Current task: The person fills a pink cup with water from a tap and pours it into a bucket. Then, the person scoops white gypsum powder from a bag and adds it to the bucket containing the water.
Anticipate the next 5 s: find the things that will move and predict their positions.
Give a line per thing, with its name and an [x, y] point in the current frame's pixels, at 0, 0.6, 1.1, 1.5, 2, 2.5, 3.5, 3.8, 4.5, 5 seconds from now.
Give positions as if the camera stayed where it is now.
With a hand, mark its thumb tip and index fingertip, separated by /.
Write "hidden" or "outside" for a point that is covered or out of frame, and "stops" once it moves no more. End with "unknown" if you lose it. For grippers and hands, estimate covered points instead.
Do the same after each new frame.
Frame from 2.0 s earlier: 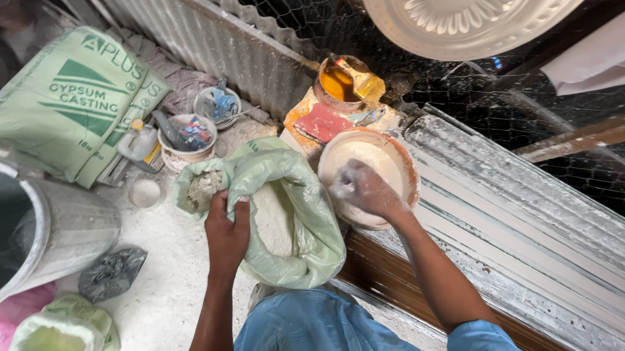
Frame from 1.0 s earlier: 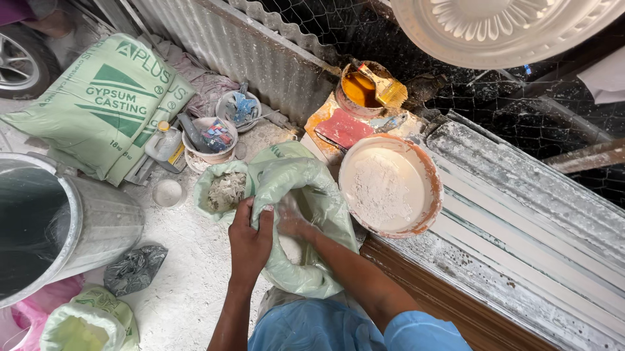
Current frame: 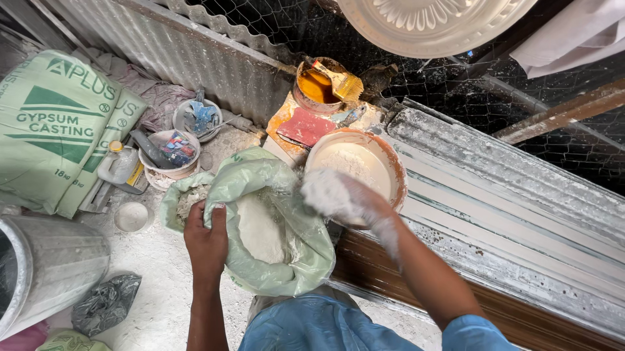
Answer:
open green plastic bag of gypsum powder: [270, 223] [275, 222] [268, 233] [272, 231] [273, 227] [271, 226] [274, 225] [264, 227] [266, 211] [266, 216]
left hand: [220, 205]/[220, 202] [236, 202]/[228, 178] [226, 219]/[217, 212] [232, 211]/[222, 203] [228, 202]/[219, 195] [228, 195]/[220, 190] [232, 198]/[224, 191] [206, 200]/[199, 193] [186, 221]/[186, 210] [223, 207]/[206, 187]
right hand: [323, 179]/[310, 183] [351, 162]/[355, 158] [248, 228]/[255, 205] [252, 273]/[255, 265] [284, 202]/[272, 217] [349, 170]/[345, 162] [351, 187]/[354, 188] [281, 234]/[273, 219] [279, 164]/[279, 154] [252, 219]/[250, 199]

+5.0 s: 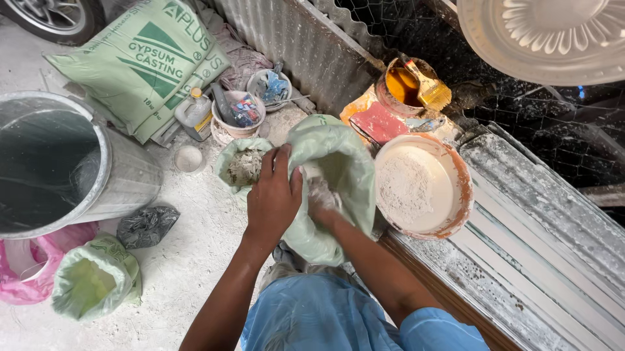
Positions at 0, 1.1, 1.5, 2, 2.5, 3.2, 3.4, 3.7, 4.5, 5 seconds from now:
open green plastic bag of gypsum powder: [327, 193] [328, 196] [325, 193] [306, 185] [196, 201] [169, 244] [164, 249] [159, 245] stops
left hand: [296, 171]/[286, 148] [304, 166]/[295, 142] [301, 174]/[279, 145] [283, 215]/[271, 201] [106, 265]/[79, 244] [141, 267]/[134, 262] [140, 271]/[130, 270] [141, 276]/[125, 275] [269, 200]/[269, 190] [392, 212]/[383, 213]
right hand: [301, 194]/[304, 175] [330, 172]/[321, 174] [422, 175]/[420, 163] [349, 163]/[359, 134] [229, 140]/[226, 124] [183, 223]/[187, 216] [176, 240]/[179, 231] [194, 243]/[198, 240] [349, 209]/[352, 190] [452, 144]/[458, 132]

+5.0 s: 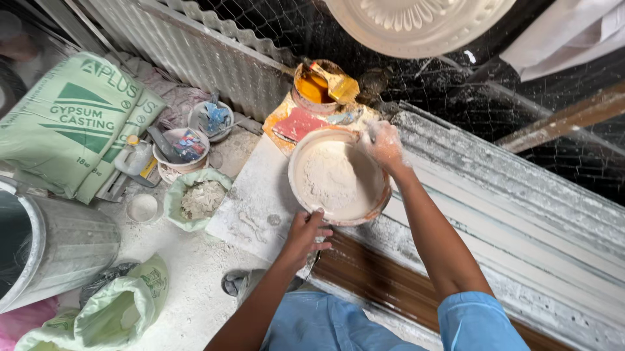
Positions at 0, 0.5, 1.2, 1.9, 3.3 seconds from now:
orange plaster-coated mixing bucket: [339, 176] [327, 183] [287, 192] stops
left hand: [320, 212]/[317, 215] [303, 216]/[297, 221] [258, 224]/[255, 229] [259, 225]/[256, 227] [226, 250]/[224, 244]
right hand: [362, 133]/[366, 120] [346, 145]/[352, 142] [308, 167]/[309, 160] [287, 224]/[289, 222] [308, 170]/[302, 161]

